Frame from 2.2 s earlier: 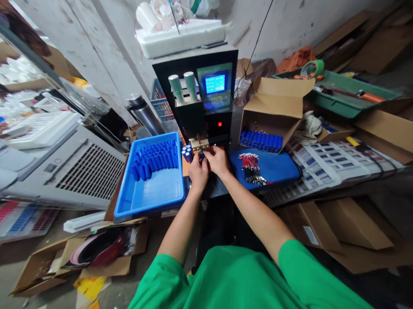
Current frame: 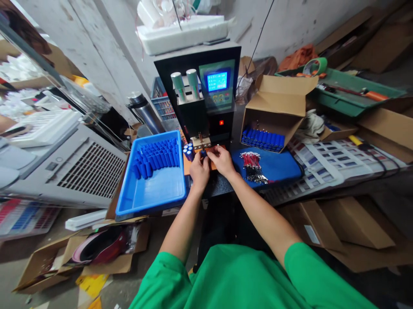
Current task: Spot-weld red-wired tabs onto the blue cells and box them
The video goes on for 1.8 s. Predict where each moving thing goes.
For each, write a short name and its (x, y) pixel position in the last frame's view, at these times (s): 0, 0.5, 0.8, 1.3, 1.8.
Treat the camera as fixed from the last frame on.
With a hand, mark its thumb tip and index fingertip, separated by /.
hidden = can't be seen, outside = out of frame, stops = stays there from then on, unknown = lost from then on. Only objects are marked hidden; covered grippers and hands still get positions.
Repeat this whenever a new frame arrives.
red-wired metal tab: (209, 149) (212, 154) (214, 156) (208, 163) (215, 156)
left hand: (206, 156)/(206, 152) (207, 157)/(205, 151) (204, 167)/(205, 166) (208, 165)/(208, 165) (210, 165)/(210, 156)
right hand: (207, 151)/(209, 153) (210, 153)/(215, 159) (211, 151)/(216, 158) (208, 161)/(211, 161) (216, 153)/(217, 157)

